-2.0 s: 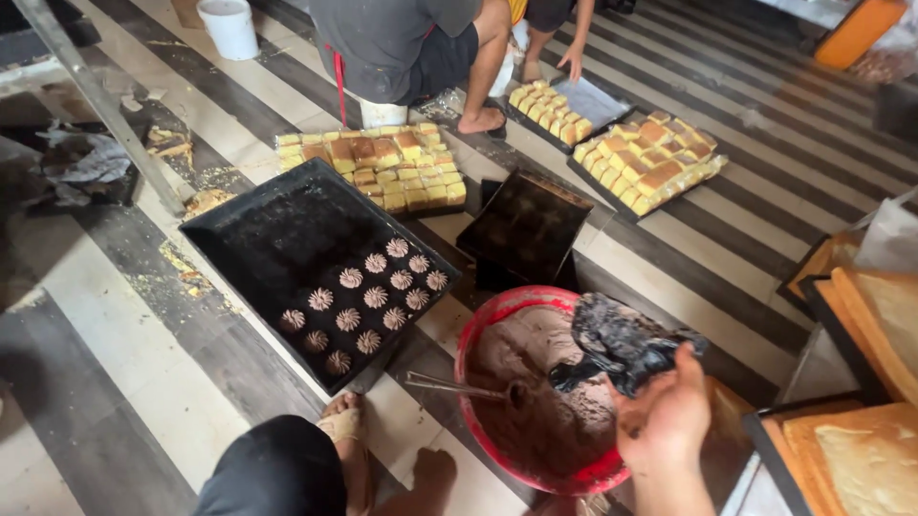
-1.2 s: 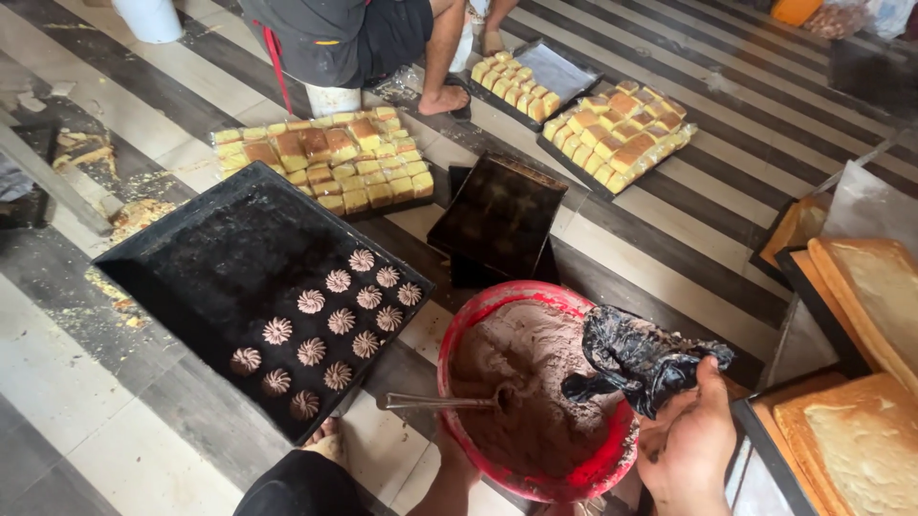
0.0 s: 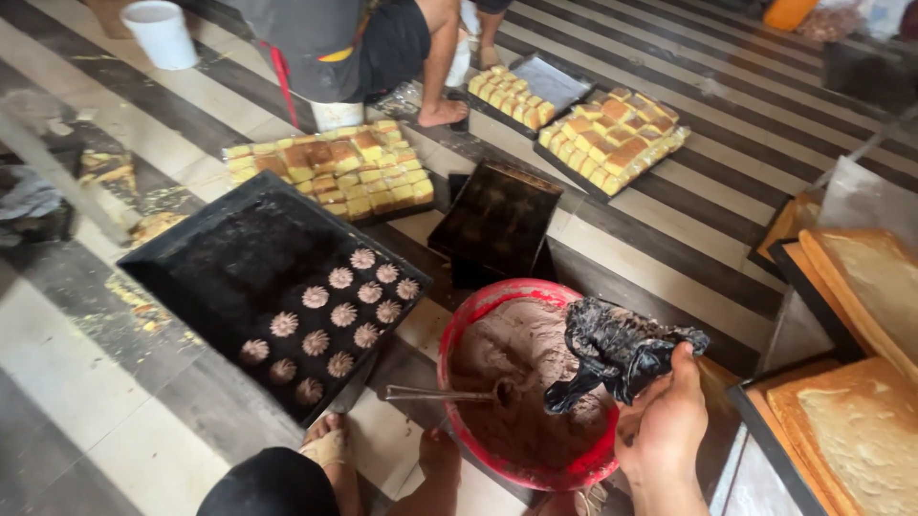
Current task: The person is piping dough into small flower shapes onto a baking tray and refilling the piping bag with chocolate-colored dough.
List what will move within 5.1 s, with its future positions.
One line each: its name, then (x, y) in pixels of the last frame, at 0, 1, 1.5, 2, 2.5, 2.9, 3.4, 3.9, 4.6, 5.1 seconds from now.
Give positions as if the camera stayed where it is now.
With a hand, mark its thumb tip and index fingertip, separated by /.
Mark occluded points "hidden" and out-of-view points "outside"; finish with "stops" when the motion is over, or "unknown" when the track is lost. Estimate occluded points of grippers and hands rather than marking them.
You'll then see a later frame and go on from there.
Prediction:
black piping bag: (620, 351) (614, 357) (610, 353) (657, 354) (663, 357) (648, 352) (618, 304) (618, 298) (582, 268) (600, 275)
left hand: (447, 450)/(464, 449) (410, 432)/(429, 426) (449, 426)/(460, 425) (456, 260)/(570, 250) (608, 302)/(616, 306) (640, 329)/(643, 337) (606, 296)/(604, 288) (580, 262)/(582, 267) (513, 229)/(567, 219) (499, 238)/(541, 216)
right hand: (691, 348)/(675, 387) (688, 350)/(673, 391) (674, 344)/(640, 341) (730, 356)/(690, 328) (736, 328)/(694, 319) (709, 308)/(667, 306) (645, 315)/(652, 301) (653, 305)/(652, 285) (626, 285)/(603, 291) (675, 287)/(647, 260)

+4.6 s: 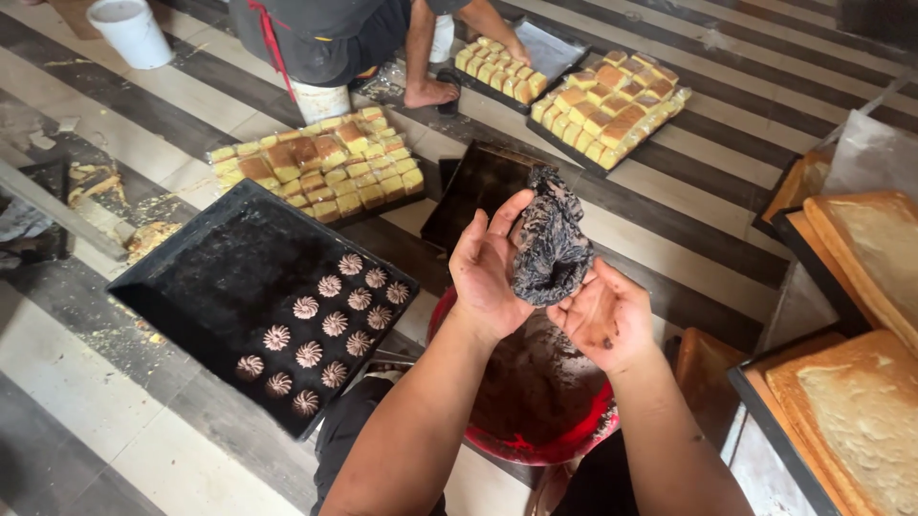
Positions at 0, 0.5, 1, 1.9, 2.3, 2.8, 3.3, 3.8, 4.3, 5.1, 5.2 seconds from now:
black piping bag: (551, 244) (570, 249) (581, 303) (575, 315) (587, 309) (588, 306) (639, 307) (665, 316) (668, 319) (701, 310) (713, 314)
metal ladle: (394, 361) (394, 361) (394, 361) (394, 361) (394, 361) (394, 361) (450, 361) (456, 370) (486, 342) (484, 316) (472, 312)
left hand: (475, 209)/(530, 196) (464, 218)/(509, 194) (492, 205)/(586, 205) (496, 268)/(540, 296) (486, 275)/(533, 269) (454, 275)/(515, 256) (432, 368)/(422, 344) (437, 366)/(431, 365) (465, 347)/(475, 330) (475, 333)/(474, 328) (466, 331)/(464, 329)
right hand: (601, 258)/(576, 265) (647, 258)/(619, 232) (666, 252)/(588, 260) (651, 260)/(597, 261) (664, 267)/(604, 263) (692, 280)/(611, 259) (742, 305)/(669, 278) (758, 324)/(699, 307) (764, 331)/(705, 311) (830, 344)/(751, 303) (826, 347)/(762, 316)

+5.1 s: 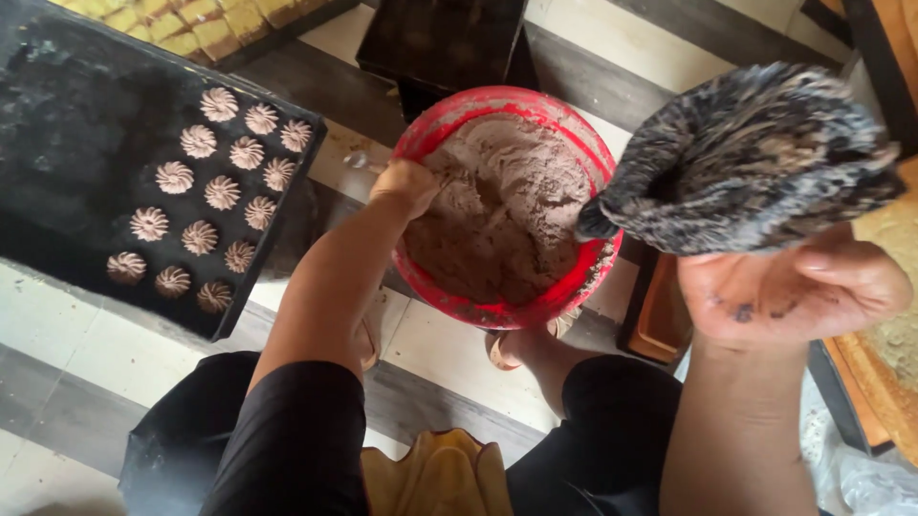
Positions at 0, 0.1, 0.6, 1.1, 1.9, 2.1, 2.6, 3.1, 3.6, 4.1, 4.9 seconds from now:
black piping bag: (746, 162) (751, 157) (744, 149) (798, 145) (902, 197) (835, 168) (601, 136) (606, 164) (657, 160) (597, 167) (612, 178)
metal ladle: (423, 179) (407, 180) (444, 224) (472, 267) (490, 237) (466, 188) (454, 39) (474, 113) (495, 133) (496, 39) (563, 155)
left hand: (420, 195)/(417, 190) (407, 197)/(405, 194) (425, 236)/(426, 234) (460, 272)/(459, 274) (486, 241)/(485, 236) (456, 194)/(455, 186) (411, 92)/(401, 57) (425, 155)/(433, 115) (473, 156)/(466, 106) (481, 76)/(483, 72) (492, 172)/(524, 125)
right hand: outside/(841, 142) outside/(836, 155) (830, 180)/(774, 162) (873, 157)/(795, 99) outside (855, 189)/(856, 141) (622, 162)/(626, 162) (622, 135)/(605, 118) (631, 161)/(625, 118) (571, 166)/(573, 144) (678, 155)/(638, 84)

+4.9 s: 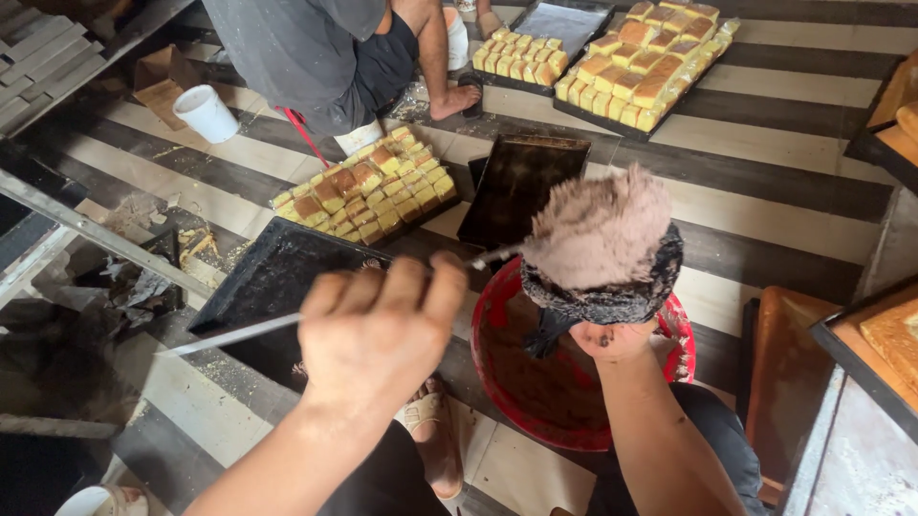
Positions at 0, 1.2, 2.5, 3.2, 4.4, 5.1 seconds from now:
black piping bag: (598, 291) (580, 290) (586, 276) (647, 282) (807, 376) (836, 375)
metal ladle: (452, 269) (425, 300) (426, 280) (451, 283) (497, 403) (492, 403)
left hand: (424, 278)/(432, 260) (376, 312)/(371, 310) (374, 332)/(387, 306) (427, 329)/(439, 328) (490, 420)/(493, 425) (481, 421)/(484, 429)
right hand: (643, 271)/(602, 229) (623, 280)/(577, 243) (669, 248)/(626, 193) (825, 270)/(760, 171) outside/(845, 361) outside/(907, 347)

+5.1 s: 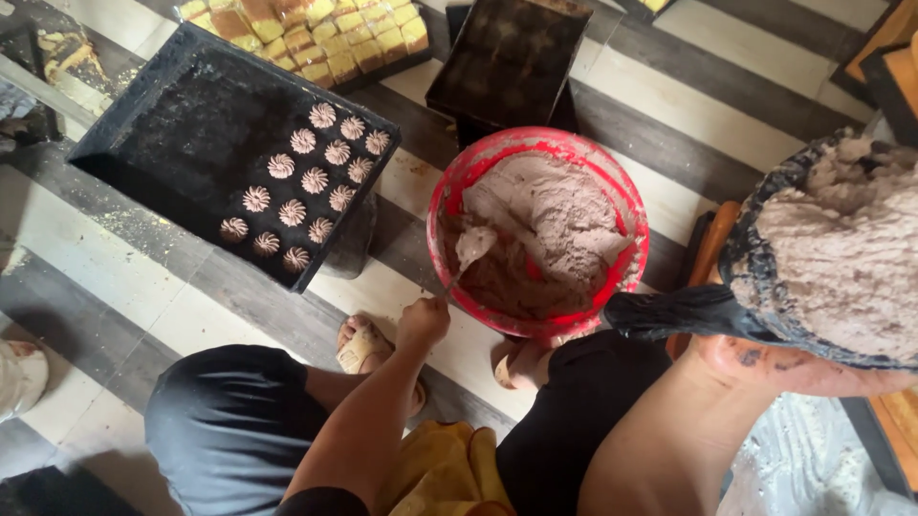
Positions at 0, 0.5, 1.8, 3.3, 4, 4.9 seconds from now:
black piping bag: (810, 265) (814, 266) (786, 249) (784, 249) (810, 219) (805, 196)
metal ladle: (453, 282) (455, 274) (452, 279) (453, 280) (502, 284) (508, 306)
left hand: (442, 298)/(443, 306) (443, 295)/(441, 301) (440, 303)/(441, 310) (448, 290)/(451, 288) (484, 297)/(492, 290) (492, 314)/(496, 319)
right hand: (915, 353)/(882, 244) (887, 343)/(859, 261) (854, 293)/(836, 222) (887, 268)/(849, 203) outside/(916, 194) (857, 247)/(847, 175)

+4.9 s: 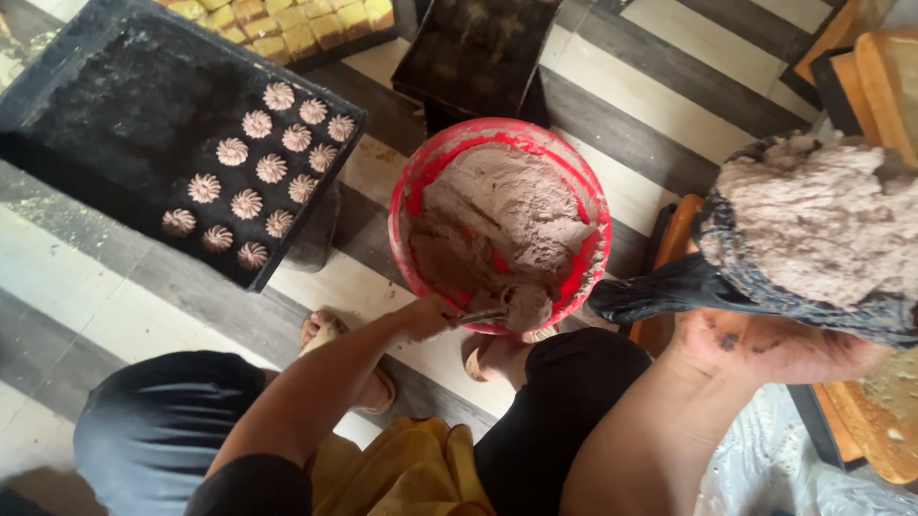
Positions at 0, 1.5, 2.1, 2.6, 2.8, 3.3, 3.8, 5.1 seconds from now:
black piping bag: (796, 247) (636, 214) (649, 230) (656, 230) (647, 217) (655, 205) (662, 201) (661, 183)
metal ladle: (473, 315) (463, 124) (476, 132) (481, 145) (521, 126) outside (434, 256) hidden
left hand: (457, 324)/(460, 328) (303, 195)/(456, 76) (307, 142)/(517, 84) (328, 150)/(532, 108) (316, 140)/(519, 81) (362, 80)/outside (451, 234)/(452, 212) (512, 176)/(565, 178)
right hand: (843, 301)/(837, 230) (712, 228)/(692, 161) (766, 234)/(721, 135) (775, 241)/(745, 140) (753, 231)/(730, 144) (759, 236)/(728, 147) (765, 232)/(733, 143) (712, 217)/(693, 149)

